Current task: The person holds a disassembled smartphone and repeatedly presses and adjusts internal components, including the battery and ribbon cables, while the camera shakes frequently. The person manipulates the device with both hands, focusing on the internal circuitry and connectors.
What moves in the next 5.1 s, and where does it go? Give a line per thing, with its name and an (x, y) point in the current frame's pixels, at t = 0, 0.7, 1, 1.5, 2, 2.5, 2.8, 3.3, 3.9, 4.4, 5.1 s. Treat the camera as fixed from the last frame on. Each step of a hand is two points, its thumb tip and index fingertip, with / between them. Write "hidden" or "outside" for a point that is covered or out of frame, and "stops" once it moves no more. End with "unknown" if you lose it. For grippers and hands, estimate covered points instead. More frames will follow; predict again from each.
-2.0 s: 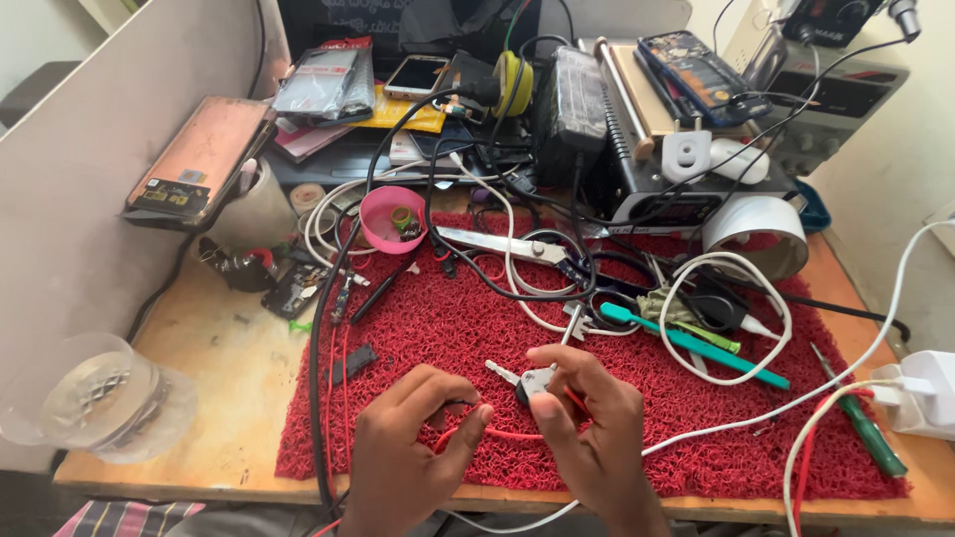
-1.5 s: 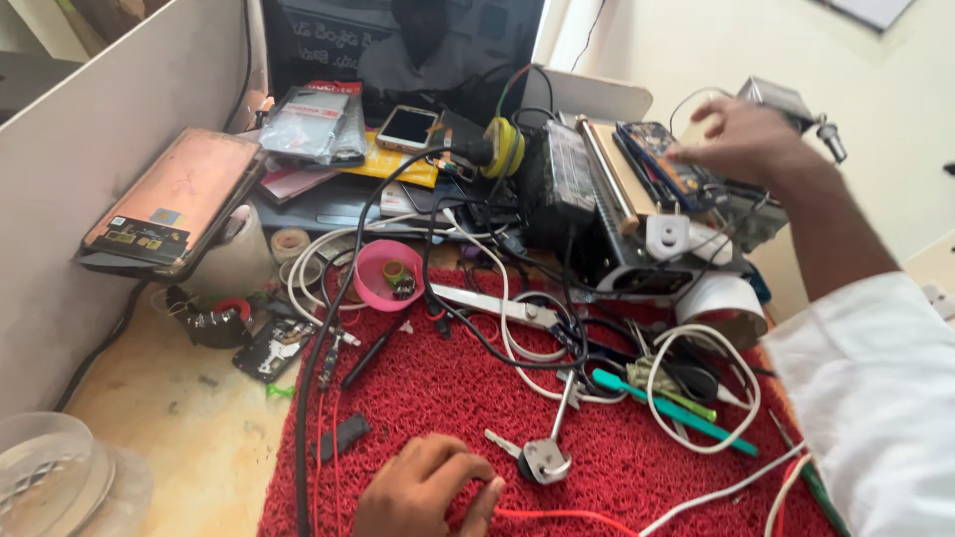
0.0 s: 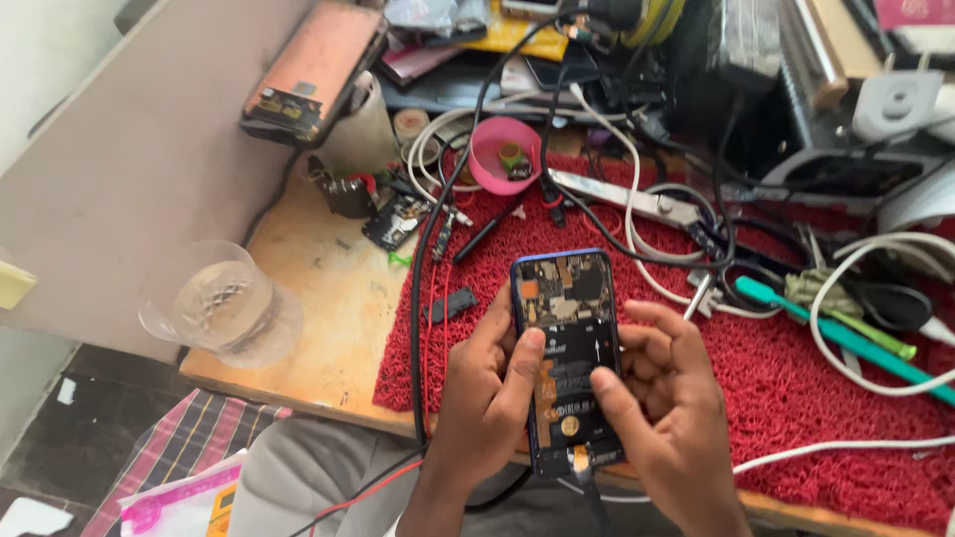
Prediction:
disassembled blue smartphone: (570, 361) (560, 360) (560, 362) (542, 353) (508, 328) (483, 319) stops
left hand: (538, 335)/(537, 273) (528, 333)/(515, 267) (528, 334)/(517, 267) (511, 322)/(492, 260) (470, 311)/(448, 257) (444, 308)/(424, 256) stops
right hand: (604, 379)/(629, 312) (614, 370)/(621, 313) (617, 372)/(621, 314) (590, 426)/(576, 332) (542, 443)/(545, 426) (539, 444)/(534, 420) (535, 445)/(531, 421) (536, 440)/(533, 421) (539, 441)/(532, 423) (536, 441)/(530, 422) (536, 435)/(534, 412)

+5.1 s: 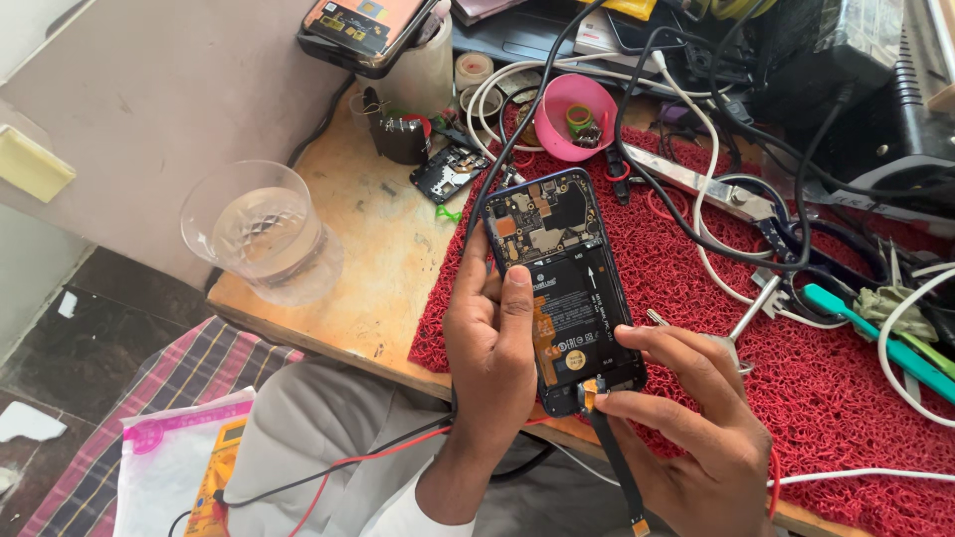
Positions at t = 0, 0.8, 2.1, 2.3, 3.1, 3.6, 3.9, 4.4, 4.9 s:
disassembled blue smartphone: (566, 291) (565, 296) (577, 303) (573, 301) (571, 295) (577, 303) (581, 321) (595, 326) (600, 337)
left hand: (518, 269)/(500, 210) (523, 272)/(513, 214) (539, 277)/(527, 222) (532, 274)/(520, 219) (533, 270)/(524, 215) (538, 272)/(524, 217) (546, 276)/(546, 223) (557, 279)/(577, 239) (559, 276)/(577, 234)
right hand: (596, 416)/(603, 392) (591, 411)/(580, 382) (598, 413)/(612, 374) (608, 422)/(624, 376) (631, 416)/(596, 365) (621, 416)/(589, 345) (611, 410)/(598, 312) (586, 444)/(562, 327) (826, 366)/(727, 320)

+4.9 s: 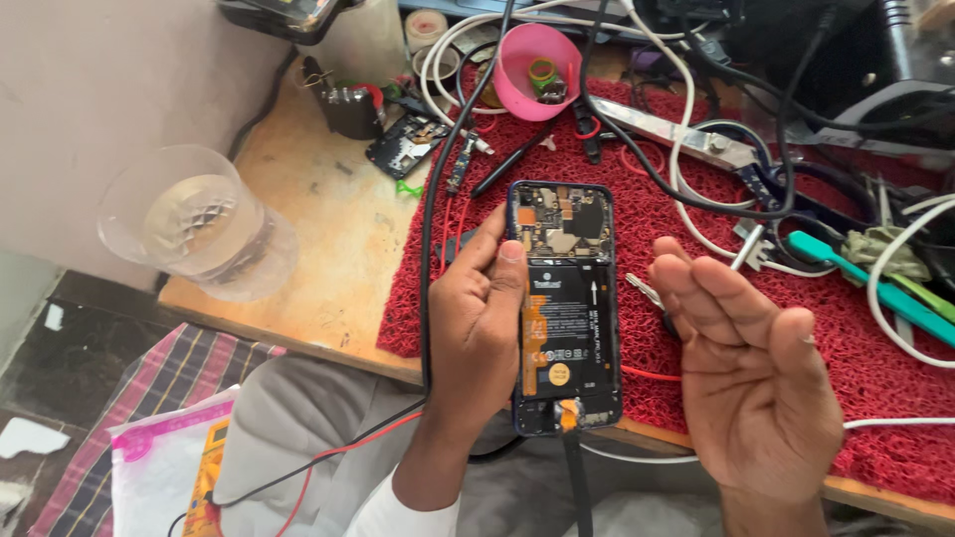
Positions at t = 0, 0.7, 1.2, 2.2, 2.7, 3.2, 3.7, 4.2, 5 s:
disassembled blue smartphone: (566, 306) (529, 256) (512, 229) (511, 244) (504, 233) stops
left hand: (515, 244)/(534, 195) (472, 242)/(451, 187) (471, 248)/(430, 198) (464, 215)/(417, 193) (461, 215)/(414, 193) (458, 222)/(414, 198) (457, 225)/(418, 196) (462, 226)/(421, 194) (462, 223)/(427, 189)
right hand: (812, 317)/(703, 274) (715, 336)/(690, 378) (574, 356)/(607, 327) (608, 411)/(616, 391) (589, 401)/(606, 371) (577, 377)/(601, 365) (583, 383)/(611, 354) (571, 378)/(598, 365) (569, 384)/(599, 378)

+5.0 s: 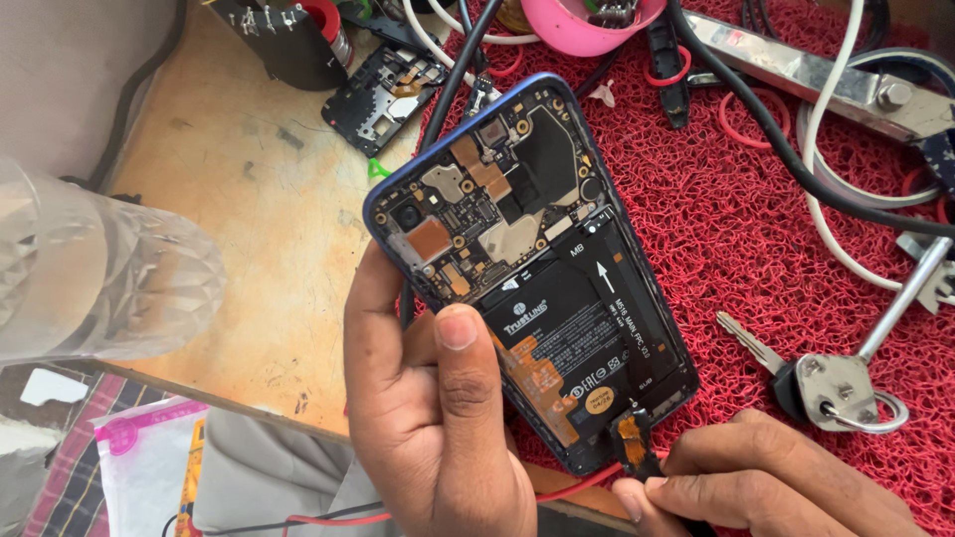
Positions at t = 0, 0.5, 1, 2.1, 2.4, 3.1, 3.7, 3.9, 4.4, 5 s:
disassembled blue smartphone: (537, 277) (545, 275) (538, 280) (653, 422) (655, 418) (668, 417) (669, 411) (665, 409) (669, 409) (671, 419)
left hand: (457, 313)/(403, 220) (462, 314)/(410, 220) (459, 317)/(412, 219) (579, 349)/(596, 242) (577, 347)/(594, 240) (611, 370)/(623, 263) (612, 368)/(624, 264) (609, 366)/(616, 260) (597, 368)/(613, 261) (614, 370)/(626, 270)
right hand: (623, 488)/(671, 492) (631, 484)/(677, 492) (674, 530)/(686, 458) outside/(840, 484) outside/(794, 521) (738, 420)/(826, 361) (787, 410)/(854, 373) (788, 404)/(843, 364) (789, 404)/(837, 361) (728, 422)/(763, 387)

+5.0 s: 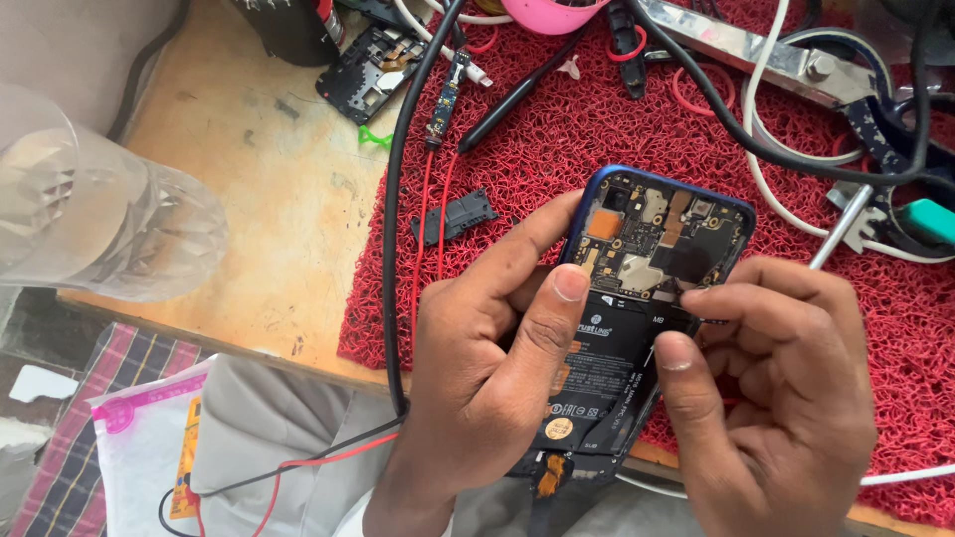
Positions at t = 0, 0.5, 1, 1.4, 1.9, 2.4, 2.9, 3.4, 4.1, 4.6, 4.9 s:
disassembled blue smartphone: (627, 325) (642, 335) (640, 332) (630, 341) (566, 394) (570, 368) (656, 346) (656, 329) (649, 324) (646, 305) (640, 303)
left hand: (574, 275)/(585, 199) (604, 282)/(615, 207) (599, 284)/(608, 207) (595, 283)/(610, 202) (523, 387)/(522, 338) (536, 352)/(541, 286) (635, 252)/(654, 167) (624, 249)/(645, 159) (619, 248)/(638, 160) (603, 230)/(618, 150) (582, 223)/(594, 135)
right hand: (677, 331)/(704, 298) (675, 344)/(705, 310) (675, 336)/(699, 307) (667, 344)/(692, 313) (590, 415)/(601, 416) (602, 386)/(610, 383) (753, 323)/(741, 299) (735, 324)/(728, 290) (719, 363)/(736, 296) (686, 353)/(703, 282) (625, 447)/(718, 223)

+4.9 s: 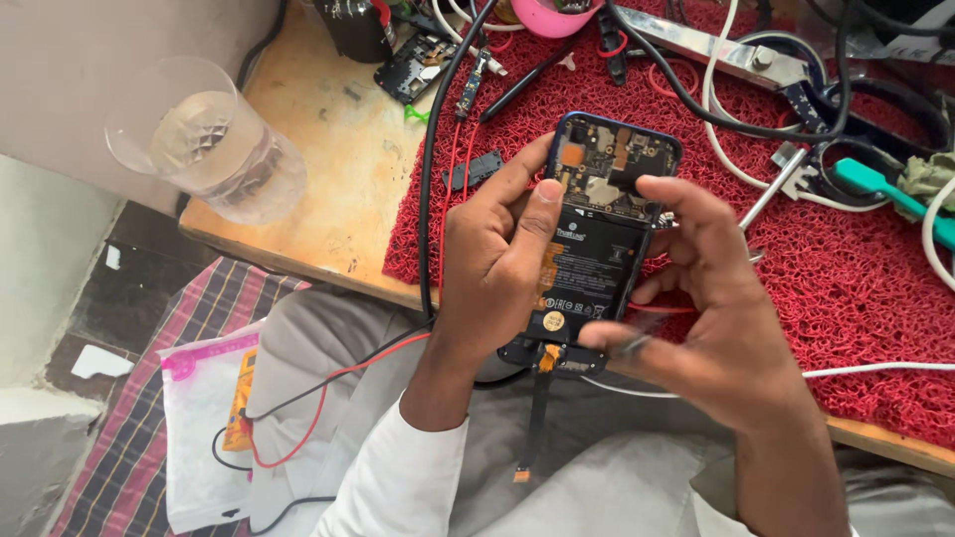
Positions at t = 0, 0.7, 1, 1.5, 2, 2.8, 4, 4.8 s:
disassembled blue smartphone: (592, 243) (594, 235) (548, 50) (598, 245) (589, 256) stops
left hand: (554, 187)/(566, 135) (425, 95)/(430, 43) (490, 143)/(494, 116) (545, 190)/(549, 134) (570, 212)/(554, 140) (556, 241)/(546, 140) (556, 242)/(545, 135) (467, 200)/(546, 136)
right hand: (582, 343)/(642, 190) (420, 290)/(422, 108) (560, 322)/(567, 238) (611, 392)/(610, 360) (608, 391)/(605, 363) (604, 388)/(609, 352) (640, 329)/(650, 269) (654, 304)/(656, 265)

